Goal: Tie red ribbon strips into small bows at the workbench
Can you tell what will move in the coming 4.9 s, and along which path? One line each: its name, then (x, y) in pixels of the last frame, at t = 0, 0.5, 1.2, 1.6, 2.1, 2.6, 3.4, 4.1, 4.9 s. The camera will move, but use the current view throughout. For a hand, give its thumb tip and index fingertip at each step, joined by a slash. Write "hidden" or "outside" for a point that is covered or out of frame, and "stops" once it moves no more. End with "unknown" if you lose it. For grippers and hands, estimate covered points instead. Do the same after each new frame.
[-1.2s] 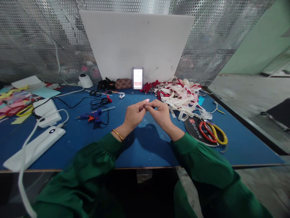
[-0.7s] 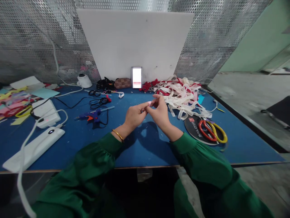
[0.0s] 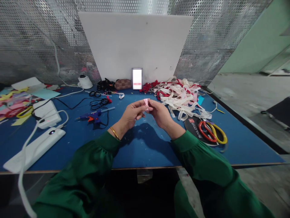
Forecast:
small pink ribbon bow: (146, 104) (146, 104) (145, 102) (143, 102) (146, 106) (147, 106) (146, 110) (142, 112) (145, 109)
left hand: (148, 107)/(150, 101) (147, 106)/(150, 102) (146, 104)/(147, 99) (144, 103)/(144, 98) (148, 107)/(148, 103) (147, 107)/(148, 104) (145, 103)/(150, 109) (138, 98)/(150, 111) (146, 107)/(146, 110)
right hand: (148, 103)/(145, 106) (145, 107)/(146, 109) (144, 108)/(142, 111) (149, 104)/(148, 107) (149, 101)/(152, 105) (151, 100)/(154, 105) (149, 102)/(152, 105) (144, 110)/(147, 112) (147, 104)/(150, 108)

